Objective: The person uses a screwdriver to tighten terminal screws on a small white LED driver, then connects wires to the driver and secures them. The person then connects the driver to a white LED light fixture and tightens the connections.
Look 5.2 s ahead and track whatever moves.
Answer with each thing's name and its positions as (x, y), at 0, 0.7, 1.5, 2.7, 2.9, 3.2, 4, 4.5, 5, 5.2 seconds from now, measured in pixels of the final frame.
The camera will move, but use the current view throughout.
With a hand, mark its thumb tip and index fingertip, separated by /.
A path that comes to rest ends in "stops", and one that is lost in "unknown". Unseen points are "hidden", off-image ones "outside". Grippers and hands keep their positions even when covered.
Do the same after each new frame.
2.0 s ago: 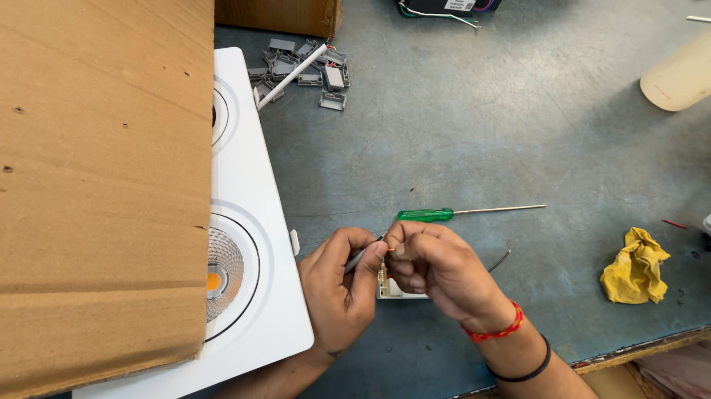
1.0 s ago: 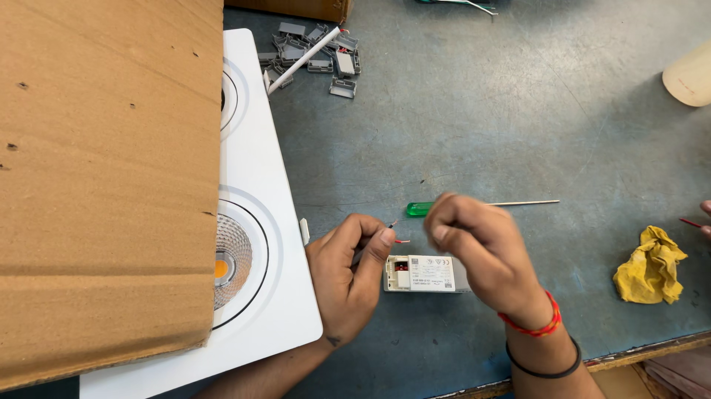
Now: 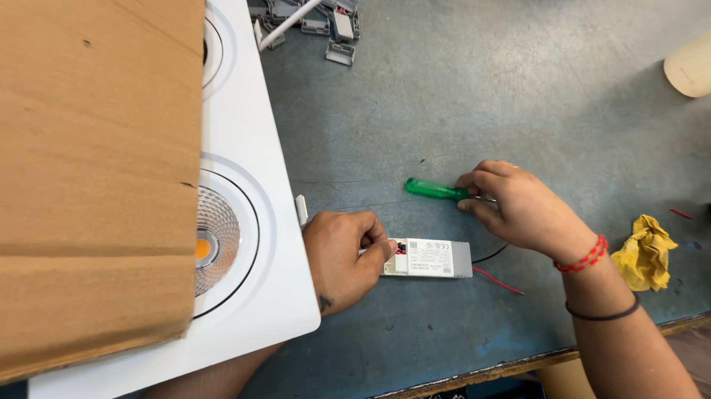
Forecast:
green-handled screwdriver: (467, 195) (570, 166) (524, 219) (512, 237) (509, 235) (517, 236) (514, 235) (511, 239) (527, 220) (531, 221)
white cable with red and black wires: (364, 250) (371, 250) (377, 257) hidden hidden hidden hidden hidden hidden (284, 258)
left hand: (386, 245)/(381, 252) (393, 240)/(383, 251) (393, 252)/(382, 255) (395, 248)/(378, 256) (393, 247)/(378, 254) (392, 250)/(382, 252) (393, 252)/(382, 258) (389, 249)/(385, 256) (391, 256)/(398, 244) (394, 258)/(390, 255)
right hand: (464, 204)/(459, 184) (551, 165)/(563, 154) (496, 219)/(511, 204) (463, 232)/(483, 222) (459, 233)/(484, 218) (461, 235)/(491, 215) (461, 235)/(488, 212) (457, 239)/(481, 209) (480, 222)/(506, 214) (492, 218)/(515, 216)

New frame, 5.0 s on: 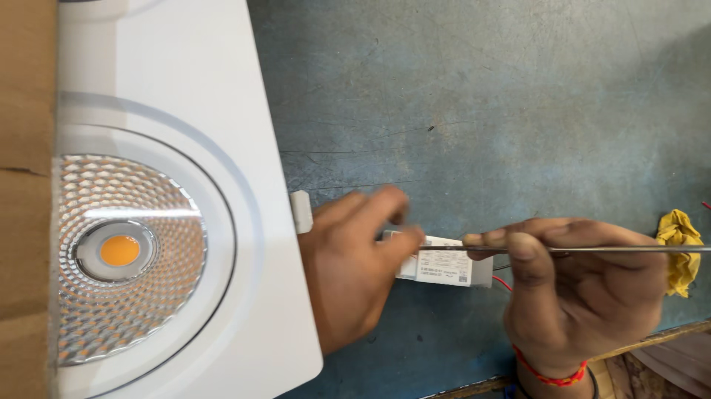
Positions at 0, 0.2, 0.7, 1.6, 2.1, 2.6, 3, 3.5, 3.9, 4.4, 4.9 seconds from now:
green-handled screwdriver: (622, 249) (619, 248) (420, 215) (411, 218) (411, 221) (431, 240) (424, 244) (418, 257) (413, 251) (407, 253) (409, 263)
small white LED driver: (442, 262) (434, 253) (432, 255) (426, 252) (426, 253) (431, 266) (431, 269) (434, 275) (434, 270) (432, 268) (433, 274)
white cable with red and black wires: hidden (245, 254) (266, 253) (244, 248) (239, 254) (254, 234) (246, 246) (237, 253) (239, 267) (250, 270) (239, 269)
left hand: (393, 259)/(405, 244) (398, 265)/(394, 259) (394, 263)/(382, 266) (380, 249)/(380, 234) (390, 250)/(367, 246) (387, 264)/(399, 233) (382, 263)/(383, 242) (379, 269)/(380, 253) (388, 289)/(373, 272) (392, 280)/(372, 266) (385, 282)/(373, 275)
right hand: (526, 231)/(569, 227) (542, 225)/(577, 228) (431, 284)/(441, 217) (420, 281)/(431, 221) (419, 283)/(429, 221) (422, 286)/(439, 229) (420, 288)/(436, 234) (428, 296)/(435, 241) (428, 292)/(435, 237) (427, 295)/(431, 240) (428, 303)/(429, 245)

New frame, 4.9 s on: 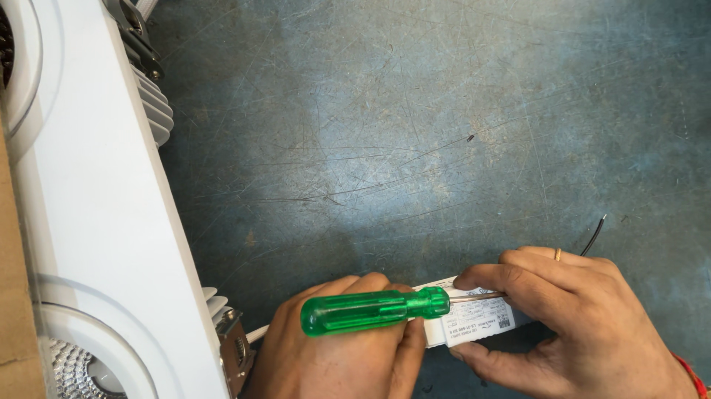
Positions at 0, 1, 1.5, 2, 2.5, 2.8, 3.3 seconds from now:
green-handled screwdriver: (441, 301) (437, 269) outside (710, 377) (708, 396) (701, 397) outside
small white LED driver: (471, 313) (462, 297) (459, 298) (460, 303) (468, 314) (465, 308) (467, 307)
white cable with red and black wires: (258, 334) (267, 313) (401, 291) (408, 297) (296, 309) (294, 305) hidden
left hand: (413, 330)/(401, 317) (411, 319)/(395, 310) (406, 297)/(389, 301) (408, 308)/(397, 309) (427, 337)/(412, 331) (417, 326)/(398, 323) (408, 319)/(399, 313)
right hand: (467, 348)/(463, 279) (475, 323)/(471, 267) (705, 295)/outside (625, 317)/(684, 313) (590, 329)/(658, 320) (585, 331)/(661, 322) (576, 337)/(662, 330)

